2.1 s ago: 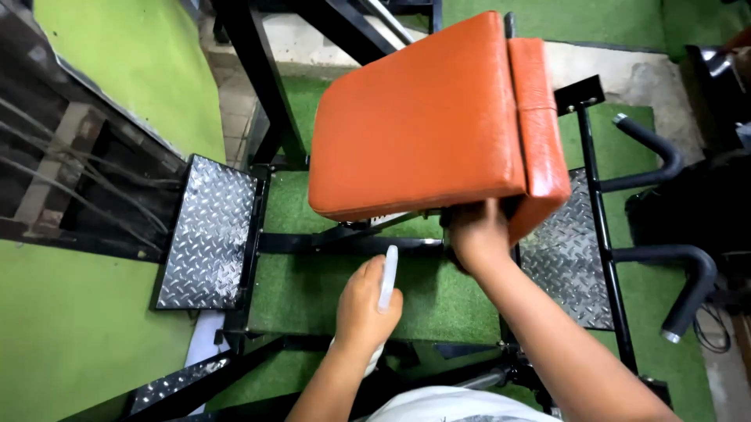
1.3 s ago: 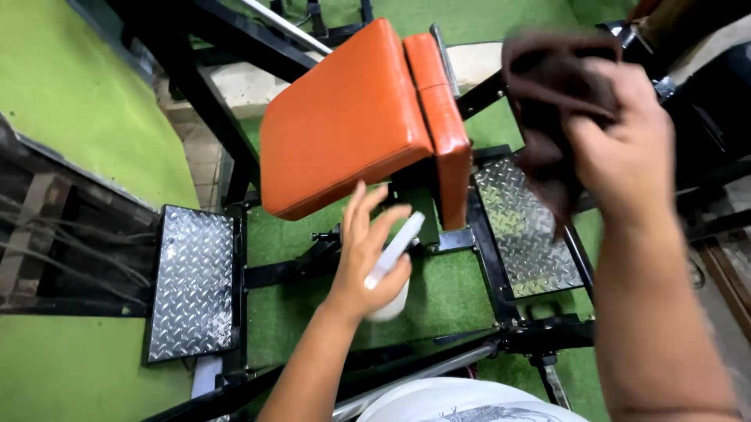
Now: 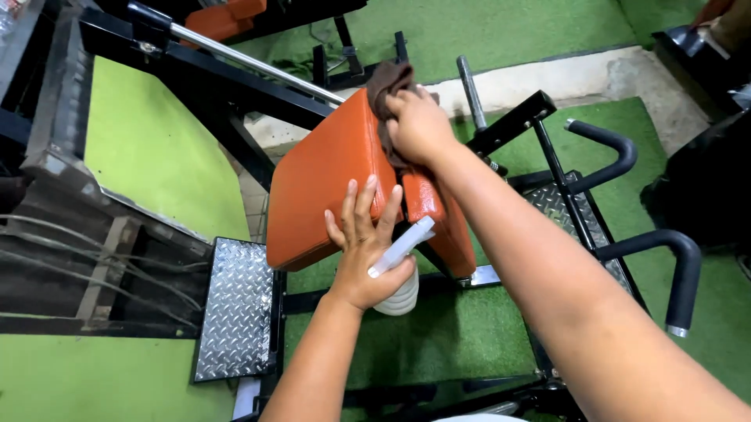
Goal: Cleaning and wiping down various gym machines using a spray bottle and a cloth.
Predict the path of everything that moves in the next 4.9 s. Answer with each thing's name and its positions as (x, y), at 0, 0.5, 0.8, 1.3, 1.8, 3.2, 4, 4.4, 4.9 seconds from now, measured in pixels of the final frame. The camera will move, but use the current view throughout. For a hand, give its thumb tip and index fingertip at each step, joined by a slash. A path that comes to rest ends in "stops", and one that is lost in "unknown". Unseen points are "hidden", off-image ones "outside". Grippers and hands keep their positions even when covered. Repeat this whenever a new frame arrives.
white spray bottle: (397, 281) (420, 273) (421, 269) (424, 271) (407, 291) outside outside outside outside
brown cloth: (391, 96) (412, 123) (439, 128) (476, 231) (465, 235) outside outside outside outside
left hand: (410, 263)/(399, 190) (428, 264)/(410, 193) (425, 264)/(413, 195) (425, 259)/(418, 194) (414, 272)/(408, 207) outside/(565, 410) outside/(658, 404) outside/(668, 408) outside
right hand: (392, 122)/(390, 99) (405, 149)/(412, 120) (430, 131)/(424, 120) (471, 218)/(460, 220) (442, 262)/(451, 234) outside outside outside outside

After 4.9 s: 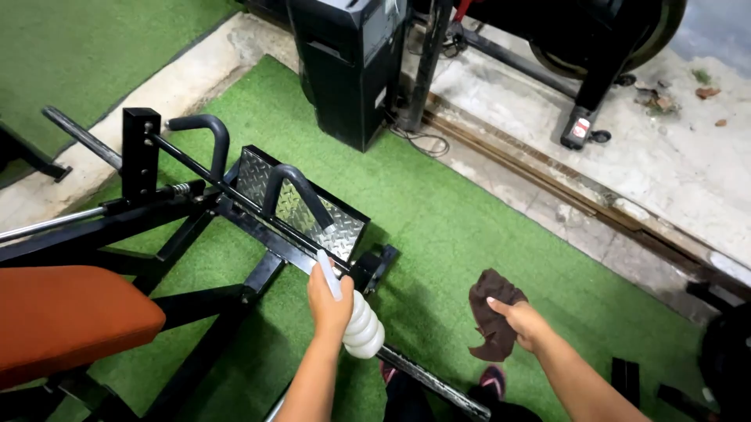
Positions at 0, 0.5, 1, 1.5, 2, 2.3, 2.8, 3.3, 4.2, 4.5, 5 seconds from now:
white spray bottle: (357, 318) (361, 329) (449, 311) (420, 303) (348, 252) (340, 241) (323, 235) (317, 226) (308, 241) stops
brown cloth: (494, 313) (462, 268) (482, 222) (449, 212) (369, 166) (287, 135) (299, 196) (279, 182) (266, 174) (272, 171) (265, 189)
left hand: (346, 279)/(330, 261) (338, 293)/(314, 279) (421, 285)/(393, 276) (386, 281)/(359, 276) (329, 227)/(298, 221) (323, 222)/(298, 213) (306, 220)/(284, 213) (303, 217)/(277, 211) (305, 238)/(273, 239) (308, 237)/(277, 235) (308, 243)/(277, 244)
right hand: (489, 299)/(483, 302) (460, 268)/(451, 263) (490, 213)/(474, 221) (450, 204)/(439, 208) (365, 173)/(352, 164) (296, 147)/(277, 131) (330, 206)/(313, 202) (312, 195)/(286, 186) (266, 183)/(268, 178) (263, 193)/(264, 191) (265, 227)/(257, 226)

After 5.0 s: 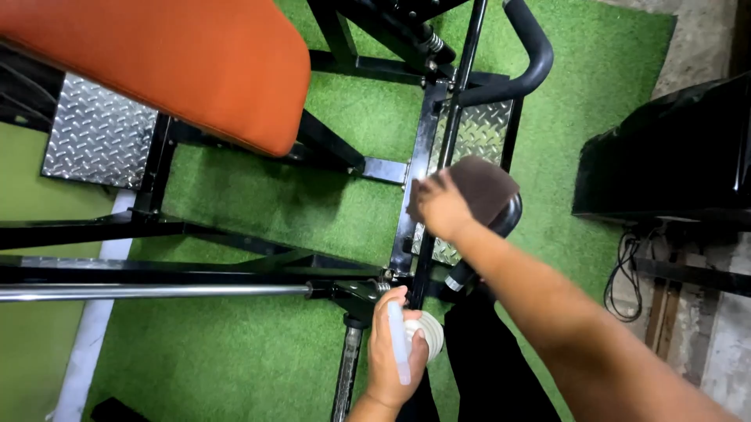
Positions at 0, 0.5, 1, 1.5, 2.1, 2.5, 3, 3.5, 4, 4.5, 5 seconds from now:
white spray bottle: (414, 339) (400, 349) (333, 349) (348, 345) (381, 332) (380, 325) (436, 240) (455, 188) (445, 194) (455, 179) (466, 178)
brown cloth: (472, 190) (417, 234) (416, 277) (405, 307) (541, 198) (498, 224) (517, 240) (486, 118) (452, 161) (454, 162) (475, 89)
left hand: (417, 333)/(399, 296) (401, 347)/(382, 312) (331, 334)/(321, 292) (347, 328)/(342, 285) (387, 312)/(389, 266) (383, 299)/(385, 253) (438, 217)/(425, 175) (464, 178)/(439, 154) (442, 197)/(412, 175) (460, 185)/(434, 156) (468, 177)/(444, 138)
right hand: (425, 212)/(421, 201) (399, 252)/(405, 245) (396, 318)/(399, 305) (400, 337)/(409, 316) (533, 216)/(540, 188) (480, 218)/(513, 221) (509, 234)/(526, 229) (478, 127)/(477, 120) (447, 167)/(450, 159) (460, 178)/(460, 171) (482, 90)/(480, 91)

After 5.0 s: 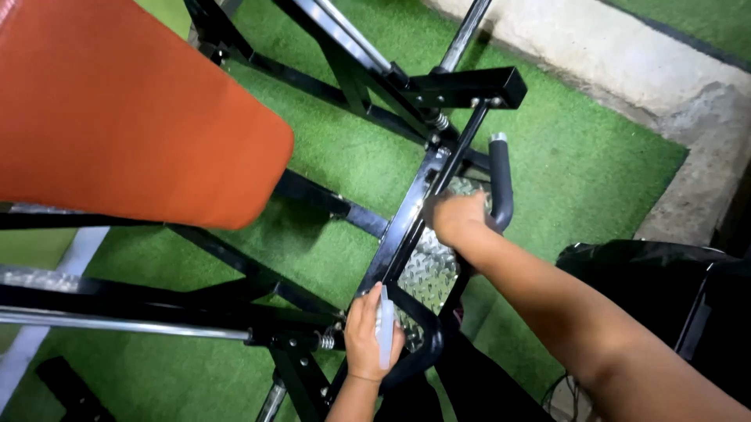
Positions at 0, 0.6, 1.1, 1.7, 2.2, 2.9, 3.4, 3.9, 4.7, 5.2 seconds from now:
white spray bottle: (386, 324) (394, 322) (393, 316) (394, 328) (374, 325) (403, 249) (419, 243) stops
brown cloth: (441, 211) (448, 216) (474, 227) (465, 228) (466, 225) (469, 224) (498, 200) (494, 199) (503, 175) (454, 176)
left hand: (391, 320)/(377, 280) (403, 324)/(385, 279) (399, 318)/(385, 276) (402, 326)/(385, 286) (377, 322)/(366, 291) (402, 240)/(395, 235) (433, 246)/(419, 233) (428, 243)/(415, 232) (428, 247)/(413, 235) (428, 244)/(417, 230)
right hand: (445, 216)/(447, 213) (414, 224)/(421, 210) (485, 245)/(476, 236) (468, 247)/(460, 230) (463, 238)/(459, 226) (464, 241)/(459, 226) (482, 227)/(492, 205) (479, 178)/(482, 158) (485, 183)/(499, 166) (444, 217)/(453, 194)

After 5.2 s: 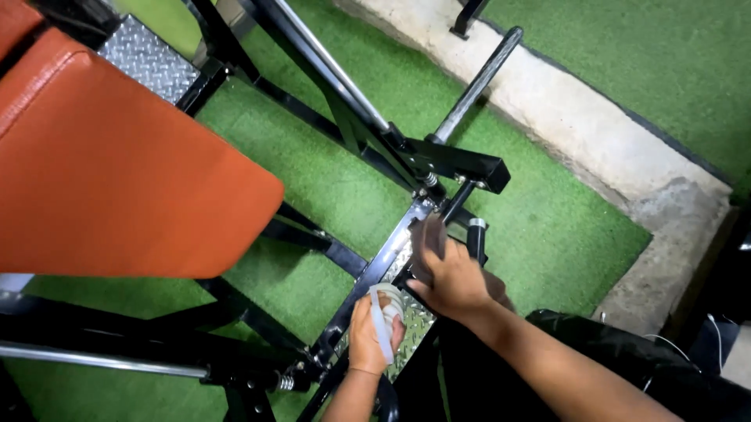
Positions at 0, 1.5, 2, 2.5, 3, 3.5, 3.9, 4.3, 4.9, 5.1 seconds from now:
white spray bottle: (384, 312) (377, 305) (377, 298) (434, 233) (440, 224) (437, 229) (428, 233) (431, 234) (429, 225) (422, 219)
brown cloth: (432, 249) (440, 221) (454, 202) (497, 158) (477, 159) (466, 161) (507, 118) (472, 160) (430, 131) (417, 124)
left hand: (397, 315)/(388, 299) (387, 309)/(377, 292) (383, 290)/(378, 284) (443, 232)/(437, 221) (449, 229)/(438, 215) (447, 231)/(434, 218) (438, 234)/(426, 222) (440, 232)/(427, 220) (442, 230)/(430, 215) (435, 222)/(421, 212)
right hand: (416, 289)/(428, 266) (444, 222)/(445, 209) (477, 194)/(468, 182) (497, 172)/(498, 156) (461, 175)/(469, 157) (467, 160)/(469, 147) (550, 101)/(531, 99) (479, 188)/(468, 154) (421, 167)/(420, 133) (409, 161)/(403, 132)

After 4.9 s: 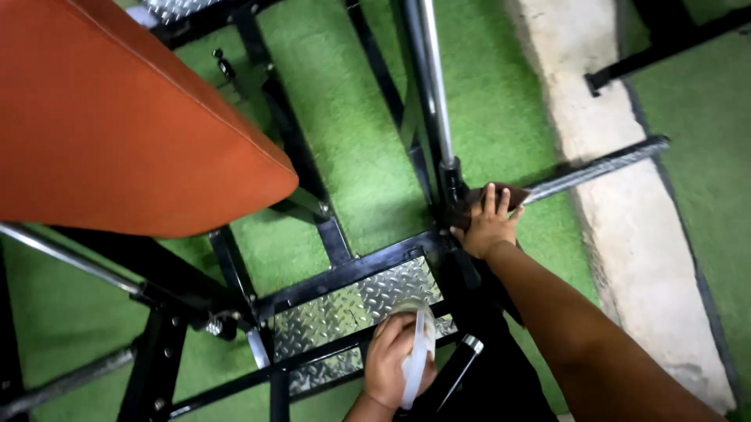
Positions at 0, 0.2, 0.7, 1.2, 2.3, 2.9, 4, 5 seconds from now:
white spray bottle: (417, 340) (414, 327) (418, 318) (419, 317) (479, 313) (475, 311) (482, 308) (484, 319)
brown cloth: (488, 203) (480, 183) (443, 228) (442, 230) (529, 202) (586, 175) (502, 252) (494, 270)
left hand: (427, 353)/(425, 332) (425, 339)/(418, 320) (426, 324)/(414, 303) (428, 321)/(415, 303) (487, 319)/(477, 298) (481, 315)/(466, 294) (487, 306)/(473, 288) (496, 324)/(481, 307)
right hand: (454, 233)/(476, 196) (446, 217)/(460, 180) (451, 266)/(451, 247) (445, 233)/(443, 225) (533, 213)/(529, 191) (605, 174)/(599, 162) (498, 243)/(485, 247) (509, 319)/(492, 301)

